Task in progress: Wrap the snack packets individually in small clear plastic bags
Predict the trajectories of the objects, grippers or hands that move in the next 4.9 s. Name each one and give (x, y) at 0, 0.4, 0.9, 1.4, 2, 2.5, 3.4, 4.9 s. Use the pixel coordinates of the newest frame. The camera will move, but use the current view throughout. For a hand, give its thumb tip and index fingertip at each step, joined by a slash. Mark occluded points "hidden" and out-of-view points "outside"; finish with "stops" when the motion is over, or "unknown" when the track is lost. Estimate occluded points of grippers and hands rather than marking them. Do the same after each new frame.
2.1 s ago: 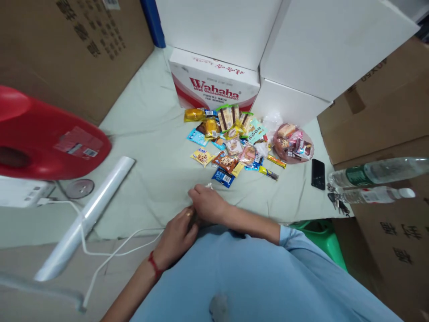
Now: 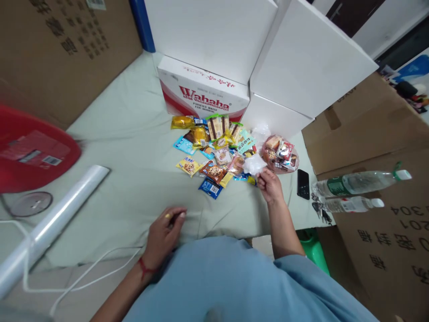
clear plastic wrap sheet: (253, 165) (239, 188) (218, 188) (214, 194) (204, 201) (206, 204) (218, 199) (211, 203)
small clear plastic wad: hidden (243, 187) (255, 168) (256, 154) stops
left hand: (184, 214)/(187, 212) (241, 195)/(239, 189) (216, 189)/(211, 189) (207, 196)/(202, 197) (188, 197)/(186, 204) (198, 203)/(192, 204) (214, 195)/(211, 193) (177, 199)/(171, 199)
right hand: (260, 172)/(261, 174) (243, 193)/(243, 196) (264, 176)/(263, 173) (221, 194)/(224, 194) (219, 201)/(216, 190) (215, 195)/(216, 196) (230, 202)/(230, 203) (244, 187)/(245, 189)

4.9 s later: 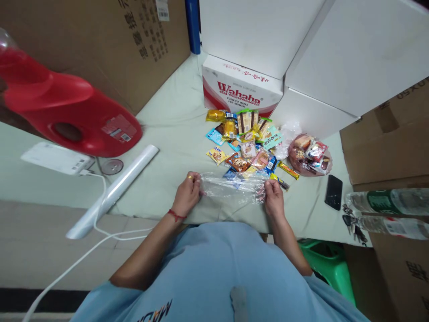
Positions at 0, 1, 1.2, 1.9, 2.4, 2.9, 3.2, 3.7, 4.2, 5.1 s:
clear plastic wrap sheet: (233, 191) (221, 186) (221, 189) (225, 196) (239, 194) (243, 207) (237, 209) (232, 209) (232, 204) (234, 207)
left hand: (205, 181)/(200, 180) (203, 181)/(194, 182) (203, 183)/(195, 183) (200, 185)/(198, 177) (234, 200)/(231, 200) (240, 202)/(238, 191) (226, 198)/(226, 200) (208, 195)/(205, 201) (200, 194)/(199, 199) (205, 196)/(209, 190)
right hand: (266, 181)/(266, 184) (246, 198)/(249, 189) (225, 203)/(222, 201) (250, 188)/(255, 190) (250, 198)/(252, 200) (246, 210)/(251, 210) (256, 205)/(261, 208) (267, 191)/(268, 195) (268, 186)/(268, 188) (264, 189)/(262, 189)

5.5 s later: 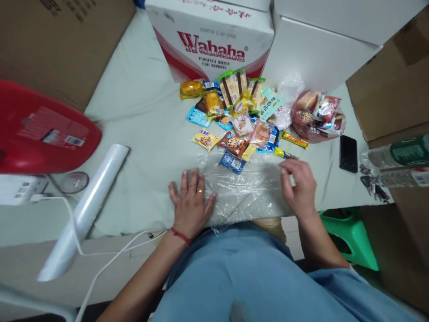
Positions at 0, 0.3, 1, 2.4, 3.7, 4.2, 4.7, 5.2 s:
clear plastic wrap sheet: (243, 192) (233, 196) (237, 191) (227, 204) stops
brown snack packet: (234, 144) (234, 144) (234, 144) (229, 143) (234, 184) (223, 194) stops
blue snack packet: (233, 162) (233, 162) (233, 162) (233, 162) (233, 162) (233, 162) (231, 154) (228, 186)
right hand: (279, 173)/(274, 164) (255, 222)/(246, 204) (205, 228)/(201, 219) (233, 154)/(230, 135) (241, 193)/(234, 177) (237, 151)/(237, 152) (228, 153)/(237, 150) (226, 184)/(227, 183)

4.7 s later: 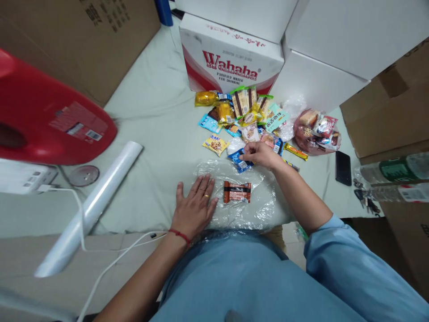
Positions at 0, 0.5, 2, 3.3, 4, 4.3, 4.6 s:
clear plastic wrap sheet: (237, 206) (237, 206) (232, 198) (232, 187) (230, 191) stops
blue snack packet: (240, 160) (237, 189) (233, 194) (233, 194) (234, 197) (225, 192) (225, 193)
left hand: (215, 198)/(217, 178) (216, 198)/(217, 178) (187, 224)/(212, 212) (213, 206)/(224, 200) (223, 195)/(229, 188) (191, 189)/(199, 186) (201, 185)/(197, 184)
right hand: (237, 158)/(245, 156) (235, 187)/(235, 186) (262, 226)/(252, 226) (239, 169)/(237, 165) (233, 185)/(233, 186) (232, 203)/(217, 196) (232, 204)/(216, 198)

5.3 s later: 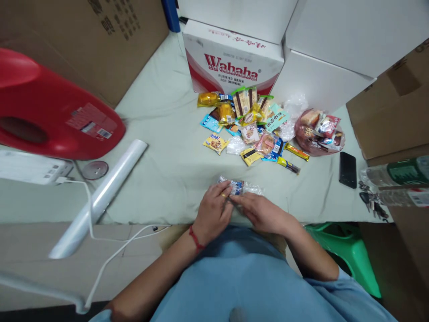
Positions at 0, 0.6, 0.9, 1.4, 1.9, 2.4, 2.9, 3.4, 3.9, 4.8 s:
clear plastic wrap sheet: (240, 188) (226, 186) (213, 195) (222, 183) hidden hidden hidden hidden hidden hidden
blue snack packet: (235, 187) (225, 187) (213, 195) (222, 183) hidden hidden hidden hidden hidden hidden
crumpled clear plastic wrap: (235, 146) (235, 146) (235, 146) (235, 146) (235, 146) (235, 146) (233, 145) (231, 179) (224, 177) (227, 179)
small clear plastic wad: hidden hidden hidden hidden hidden hidden hidden (240, 181) (288, 147) (275, 143)
left hand: (227, 200)/(237, 189) (226, 201)/(232, 197) (220, 213)/(223, 215) (203, 205)/(208, 199) (206, 199)/(210, 195) (206, 200)/(211, 196) (205, 203)/(211, 199) (231, 175)/(226, 171) (226, 176)/(217, 171) (222, 171)/(221, 179)
right hand: (241, 208)/(226, 201) (234, 182)/(235, 186) (217, 186)/(214, 183) (228, 187)/(225, 186) (327, 137)/(330, 136) (325, 147)/(328, 146) (242, 147)/(238, 148) (246, 177)/(249, 181) (288, 154)/(287, 151) (233, 189)/(232, 191)

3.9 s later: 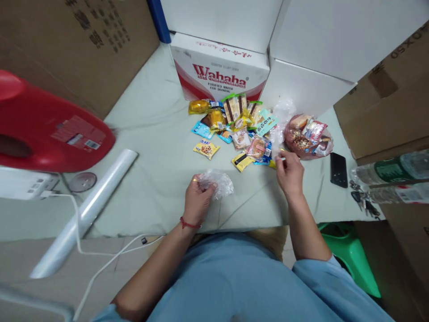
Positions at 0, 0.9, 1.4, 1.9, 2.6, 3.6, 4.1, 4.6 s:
crumpled clear plastic wrap: (217, 183) (219, 186) (212, 194) (207, 191) (223, 193) (226, 198) (232, 196) (230, 195)
small clear plastic wad: (277, 152) (262, 149) stops
left hand: (218, 183)/(210, 178) (213, 178)/(214, 186) (209, 197)/(207, 201) (208, 191)/(204, 195) (223, 196)/(218, 196) (222, 192)/(220, 195) (219, 189)/(214, 193) (215, 189)/(205, 186)
right hand: (279, 158)/(278, 155) (226, 195)/(225, 197) unknown

